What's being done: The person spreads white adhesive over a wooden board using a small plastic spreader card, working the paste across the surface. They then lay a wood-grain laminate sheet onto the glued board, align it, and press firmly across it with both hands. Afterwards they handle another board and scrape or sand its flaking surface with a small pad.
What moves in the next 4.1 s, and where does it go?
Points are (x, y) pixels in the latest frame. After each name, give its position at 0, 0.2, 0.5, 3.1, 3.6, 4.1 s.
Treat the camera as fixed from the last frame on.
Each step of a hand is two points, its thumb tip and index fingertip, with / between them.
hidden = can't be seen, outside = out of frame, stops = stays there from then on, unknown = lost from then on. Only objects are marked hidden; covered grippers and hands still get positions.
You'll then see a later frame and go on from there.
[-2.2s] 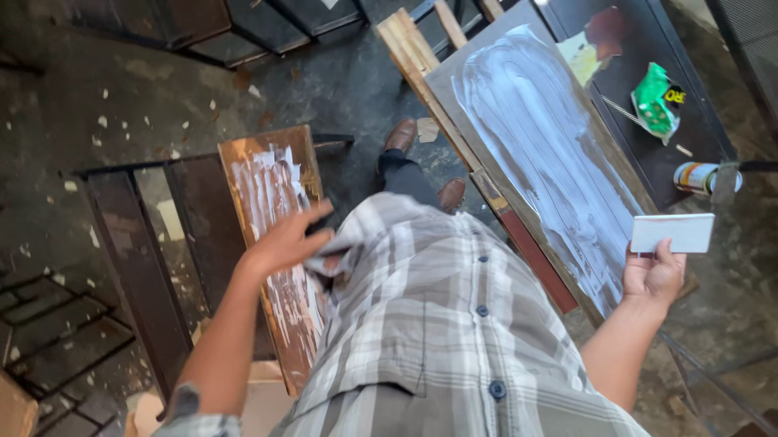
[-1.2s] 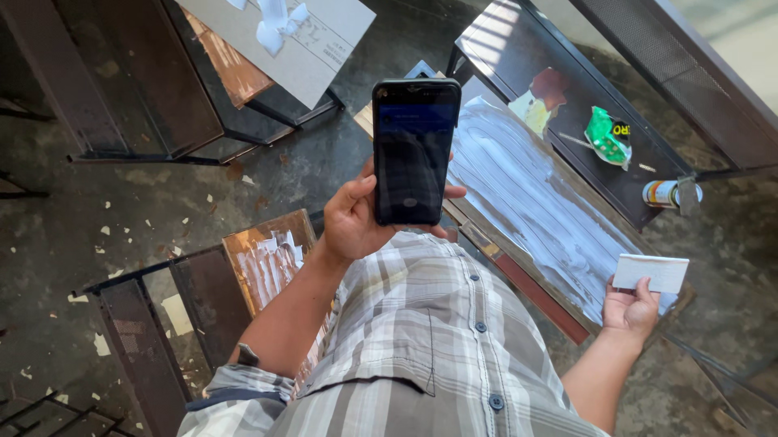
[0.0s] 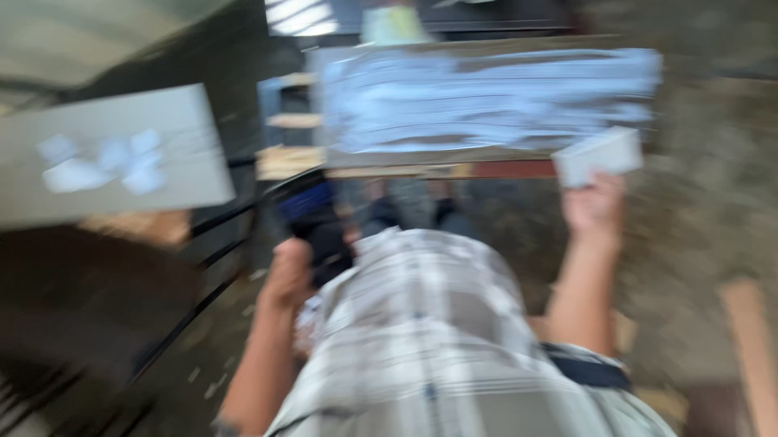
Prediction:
black smartphone: (311, 226) (318, 215) (316, 206) hidden hidden hidden
white plastic spreader card: (598, 158) (601, 159) (610, 156) (619, 148) (612, 91) (424, 143)
left hand: (306, 227)/(342, 222) (283, 238)/(347, 206) (280, 229)/(338, 190) unknown
right hand: (594, 168)/(600, 144) (597, 165)/(607, 145) (606, 160)/(615, 141) (619, 149)/(630, 139) (615, 101)/(615, 91) (426, 163)/(429, 145)

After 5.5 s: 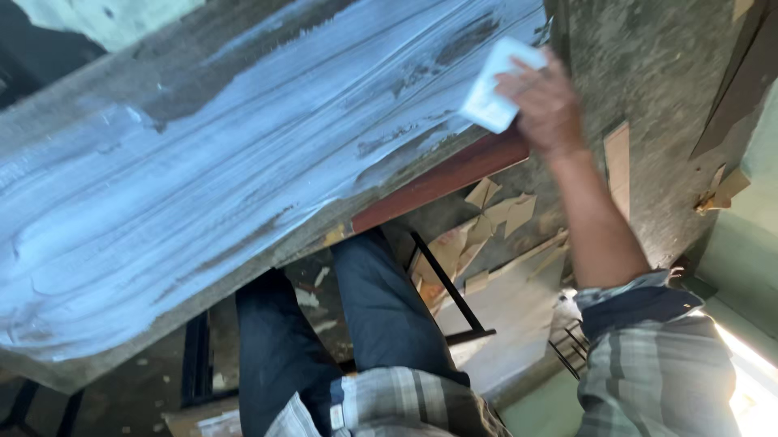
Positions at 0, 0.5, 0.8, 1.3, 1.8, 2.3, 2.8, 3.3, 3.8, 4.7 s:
white plastic spreader card: (502, 84) (459, 86) outside outside (104, 140) (179, 306) (277, 347) (335, 370) (447, 332) (224, 382)
right hand: (515, 84)/(492, 92) (503, 73)/(500, 49) outside outside (146, 156)/(107, 150) (178, 303)/(178, 293) (145, 408)/(142, 409) (339, 365)/(337, 364) (443, 331)/(441, 333) (226, 383)/(222, 380)

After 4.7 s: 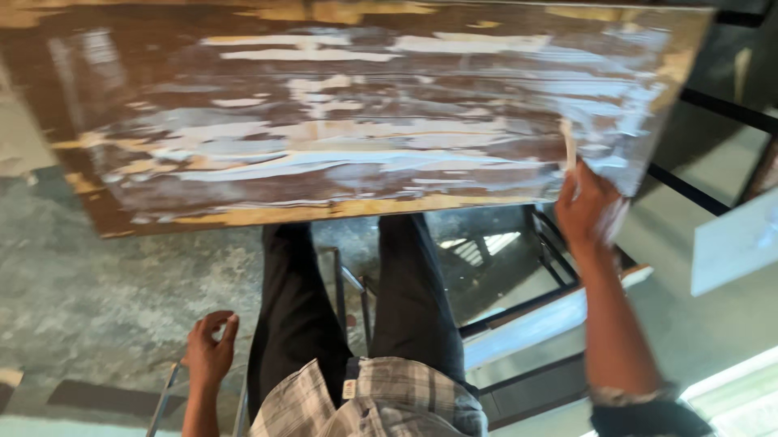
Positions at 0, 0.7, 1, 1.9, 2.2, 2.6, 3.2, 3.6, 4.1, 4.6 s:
white plastic spreader card: (569, 146) (212, 103) (268, 54) (316, 18) (124, 23) (136, 61) (554, 93) (624, 122) (346, 81) (110, 133)
left hand: (236, 317)/(231, 313) (232, 340)/(231, 339) (260, 337)/(257, 334) (244, 335)/(241, 332) (276, 343)/(275, 339) (294, 340)/(292, 338) (269, 307)/(261, 305) (256, 310)/(248, 309) (250, 343)/(247, 341) (289, 346)/(287, 344)
right hand: (566, 167)/(568, 152) (247, 93)/(216, 89) (304, 61)/(279, 48) (328, 50)/(324, 34) (168, 62)/(143, 36) (174, 55)/(143, 64) (577, 96)/(555, 96) (641, 138)/(634, 137) (356, 107)/(351, 83) (153, 119)/(108, 128)

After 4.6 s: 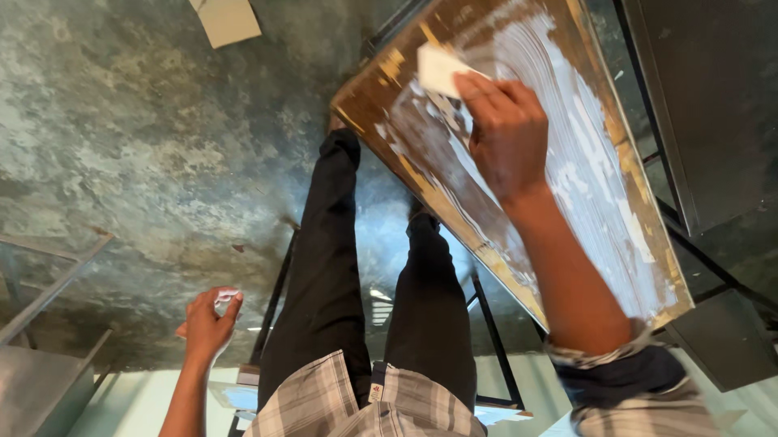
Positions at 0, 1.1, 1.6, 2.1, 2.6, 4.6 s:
white plastic spreader card: (446, 73) (582, 326) (564, 263) (412, 99) (483, 215) hidden
left hand: (240, 296)/(233, 292) (271, 258)/(258, 252) (222, 268)/(214, 260) (211, 283)/(205, 277) (224, 276)/(215, 270) (549, 398)/(550, 386)
right hand: (485, 102)/(459, 74) (585, 347)/(588, 334) (556, 271)/(557, 271) (423, 148)/(425, 117) (493, 234)/(483, 218) (555, 425)/(550, 430)

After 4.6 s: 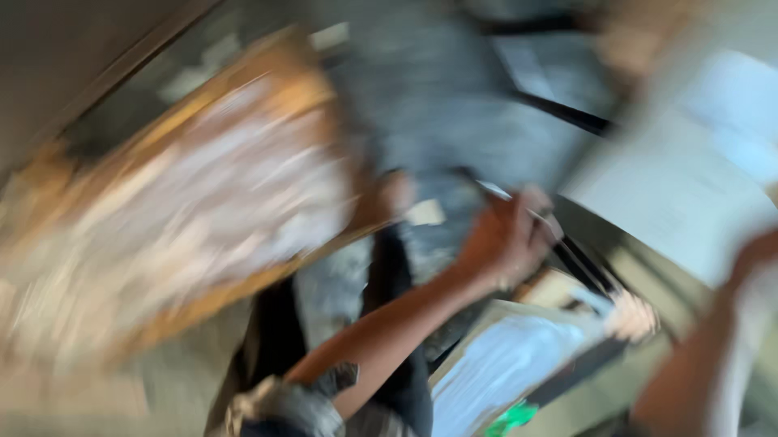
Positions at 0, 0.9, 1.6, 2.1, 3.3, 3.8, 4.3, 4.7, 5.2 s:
white plastic spreader card: hidden outside (140, 258) (155, 261) (226, 107) (151, 186) (114, 294) (48, 170) hidden
left hand: (545, 225)/(536, 207) (208, 412)/(211, 408) (213, 395)/(216, 391) (197, 417)/(201, 410) outside outside/(253, 433) (280, 405)/(279, 403) (371, 363)/(365, 359) (337, 338)/(335, 310)
right hand: (731, 182)/(734, 198) (76, 285)/(67, 282) (307, 188)/(294, 192) (236, 256)/(235, 243) (298, 97)/(305, 100) (286, 130)/(285, 123) (229, 215)/(228, 210) (251, 16)/outside outside

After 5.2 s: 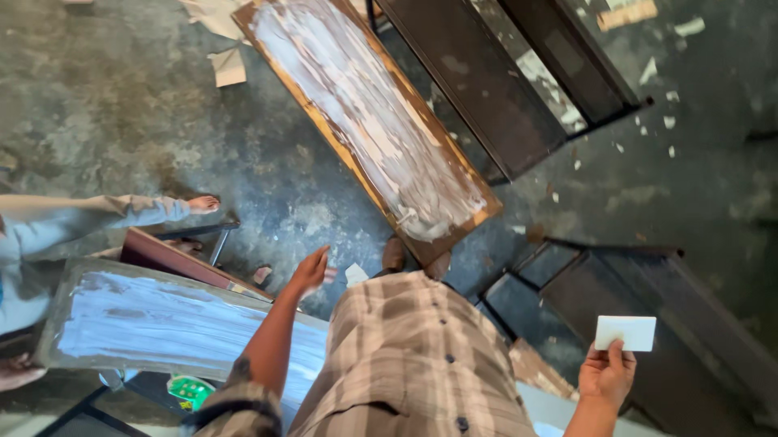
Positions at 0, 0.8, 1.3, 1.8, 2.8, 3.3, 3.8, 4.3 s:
white plastic spreader card: (625, 334) outside outside outside outside hidden hidden hidden
wood-grain laminate sheet with glue-coated back: (201, 334) (201, 334) (201, 334) (201, 334) (201, 334) (212, 307) (167, 321) (298, 165)
left hand: (333, 249)/(339, 241) (379, 199)/(377, 197) (365, 235)/(364, 224) (397, 266)/(396, 256) (347, 433)/(350, 430) outside/(314, 436) (317, 428)/(297, 427) (416, 285)/(397, 265)
right hand: (621, 335)/(623, 334) outside outside (569, 386)/(577, 386) (371, 320)/(368, 317) (389, 289)/(386, 285) outside/(317, 421) (419, 270)/(424, 266)

